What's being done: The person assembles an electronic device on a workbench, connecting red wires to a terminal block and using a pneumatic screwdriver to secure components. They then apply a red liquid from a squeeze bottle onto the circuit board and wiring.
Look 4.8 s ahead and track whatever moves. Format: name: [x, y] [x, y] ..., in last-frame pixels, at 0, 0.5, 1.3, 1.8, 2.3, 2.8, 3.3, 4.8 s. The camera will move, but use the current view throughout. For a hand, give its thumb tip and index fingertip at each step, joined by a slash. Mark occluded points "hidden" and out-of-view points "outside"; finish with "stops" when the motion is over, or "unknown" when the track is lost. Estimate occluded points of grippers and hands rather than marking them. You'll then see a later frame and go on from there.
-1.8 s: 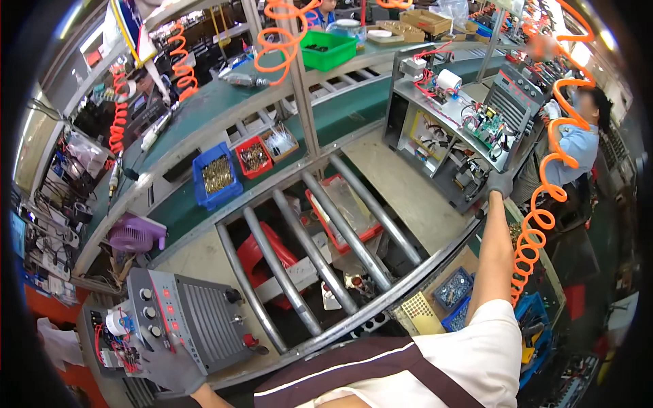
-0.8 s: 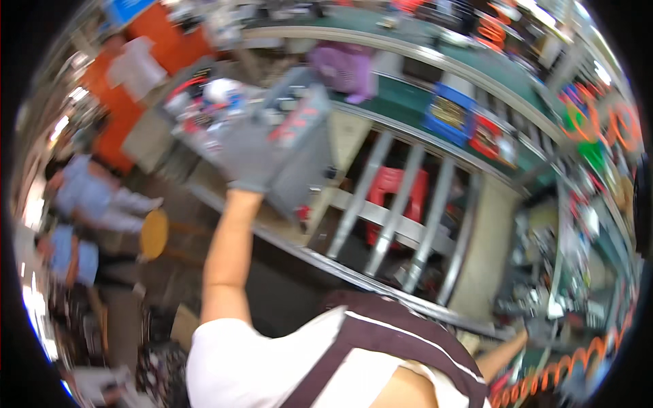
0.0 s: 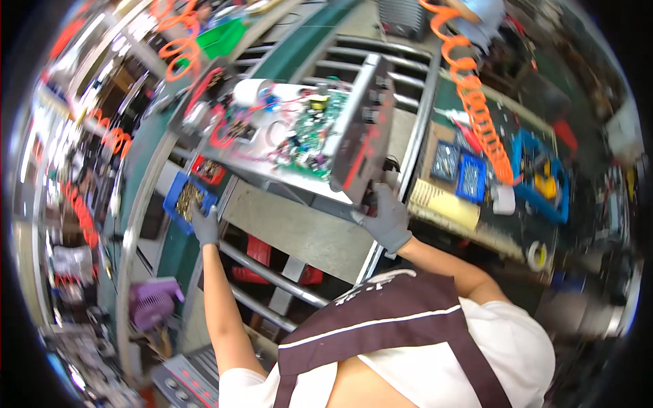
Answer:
open grey welding machine with green circuit board: [291, 133] [294, 166] [287, 191] [259, 196] [271, 197] [259, 180] [269, 195] [269, 231]
bunch of thick red wires: [204, 87] [204, 87] [204, 87] [204, 87] [204, 87] [204, 87] [204, 87] [184, 295]
left hand: [210, 210]/[191, 201] [185, 198]/[185, 193] [158, 226]/[158, 223] [181, 196]/[182, 196] [190, 214]/[190, 216] [259, 288]/[251, 286] [294, 308]/[283, 308] [217, 326]/[214, 331]
right hand: [354, 214]/[371, 188] [326, 271]/[328, 245] [314, 271]/[319, 262] [324, 287]/[324, 269] [345, 273]/[354, 243] [360, 133]/[352, 122] [365, 132]/[359, 126] [179, 276]/[173, 281]

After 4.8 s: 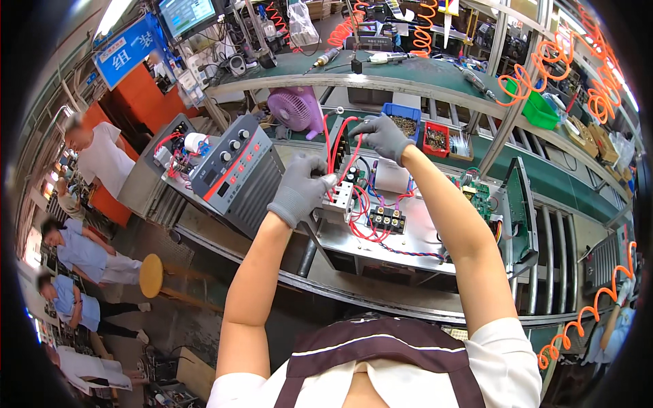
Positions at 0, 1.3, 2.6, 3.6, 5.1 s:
bunch of thick red wires: [340, 146] [337, 145] [336, 150] [338, 158] [337, 164]
left hand: [332, 180]/[324, 177] [330, 177]/[321, 175] [335, 182]/[332, 170] [337, 186]/[340, 167] [336, 190]/[345, 174]
right hand: [357, 139]/[350, 134] [362, 123]/[360, 106] [341, 139]/[342, 138] [357, 151]/[359, 146] [341, 153]/[345, 143]

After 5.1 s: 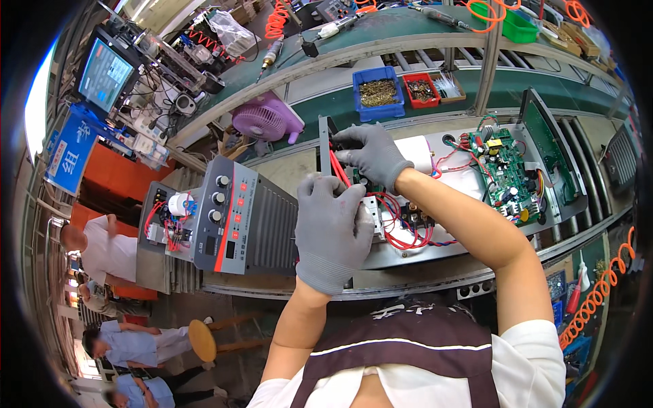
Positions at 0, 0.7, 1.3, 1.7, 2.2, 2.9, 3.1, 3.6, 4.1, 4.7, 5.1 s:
bunch of thick red wires: [338, 166] [333, 163] [332, 156] [332, 161] [332, 162] [329, 167] [325, 173] [319, 174] [321, 171] [320, 190] [322, 194]
left hand: [357, 211]/[360, 188] [356, 212]/[356, 187] [348, 204]/[350, 187] [349, 209]/[351, 186] [348, 210]/[350, 188] [347, 206]/[343, 181] [329, 200]/[322, 179] [289, 227]/[279, 210] [316, 199]/[308, 177] [323, 148]/[312, 113] [323, 150]/[316, 111]
right hand: [339, 156]/[338, 141] [329, 159]/[326, 140] [340, 144]/[331, 130] [337, 149]/[336, 140] [332, 148]/[328, 140] [331, 150]/[328, 137] [336, 154]/[326, 140] [334, 154]/[324, 143] [325, 144]/[323, 147] [324, 158]/[328, 151] [333, 162]/[334, 146]

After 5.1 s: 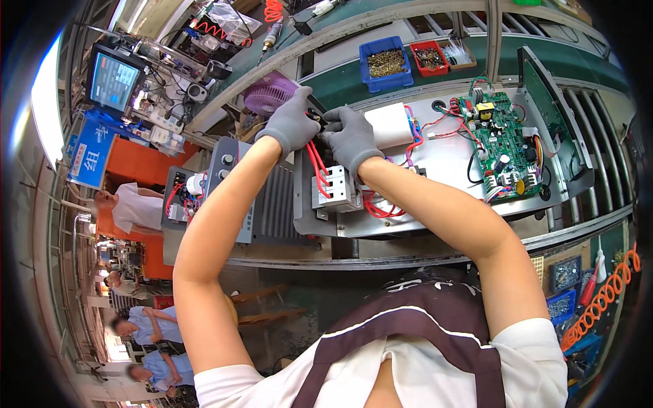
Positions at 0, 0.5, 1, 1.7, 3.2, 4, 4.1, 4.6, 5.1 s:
bunch of thick red wires: [317, 163] [321, 164] [319, 168] [286, 155] [360, 132] [423, 140] stops
left hand: [315, 123]/[307, 87] [318, 126]/[312, 91] [316, 130]/[315, 94] [291, 121]/[302, 92] [364, 90]/[366, 60] [408, 87]/[404, 61] stops
right hand: [327, 133]/[328, 118] [329, 135]/[326, 122] [335, 136]/[328, 120] [311, 132]/[313, 126] [584, 269]/[584, 263] [428, 117]/[427, 110] [429, 112]/[429, 106] [427, 110]/[424, 103] [428, 100]/[426, 94]

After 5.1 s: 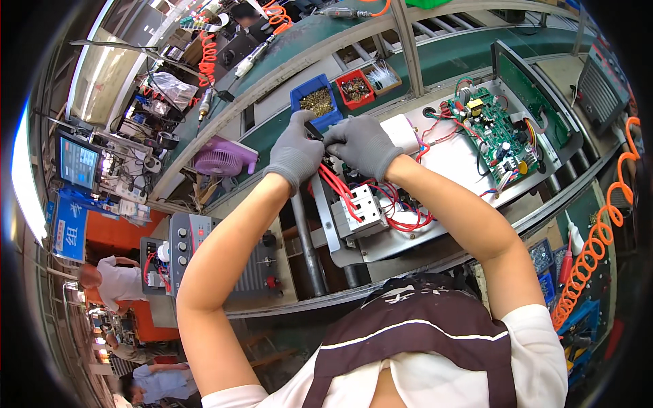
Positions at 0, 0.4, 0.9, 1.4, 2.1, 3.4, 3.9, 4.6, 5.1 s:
bunch of thick red wires: [337, 185] [333, 187] [325, 178] [284, 167] [322, 176] [343, 189] [342, 186] [337, 183] [308, 181]
left hand: [313, 143]/[308, 116] [313, 143]/[305, 118] [322, 141]/[305, 112] [284, 135]/[293, 107] [314, 137]/[310, 111] [316, 146]/[310, 117] [317, 144]/[308, 118] [317, 140]/[306, 115] [298, 143]/[297, 117]
right hand: [331, 150]/[329, 143] [327, 151]/[321, 147] [333, 162]/[309, 148] [538, 261]/[542, 257] [530, 298]/[530, 295] [336, 156]/[337, 149] [328, 157]/[334, 153] [324, 151]/[333, 147] [315, 152]/[322, 145]

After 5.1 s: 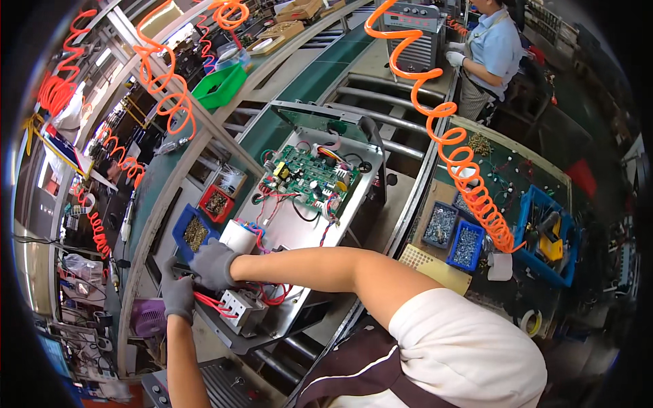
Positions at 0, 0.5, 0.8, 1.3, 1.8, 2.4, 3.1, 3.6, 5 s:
bunch of thick red wires: [210, 303] [195, 301] [200, 304] [223, 290] [221, 296] [220, 300] [220, 299] [220, 294] [207, 310]
left hand: [187, 279]/[176, 258] [178, 281]/[170, 255] [179, 281]/[172, 258] [193, 270]/[181, 253] [190, 274]/[179, 255] [191, 275]/[178, 257] [198, 271]/[176, 256] [195, 270]/[173, 256] [388, 294]/[389, 283]
right hand: [200, 280]/[202, 271] [399, 207]/[401, 197] [456, 255]/[459, 254] [469, 240]/[472, 239] [212, 265]/[212, 259] [206, 276]/[203, 270] [199, 273]/[206, 269] [199, 272]/[207, 266] [405, 209]/[405, 204]

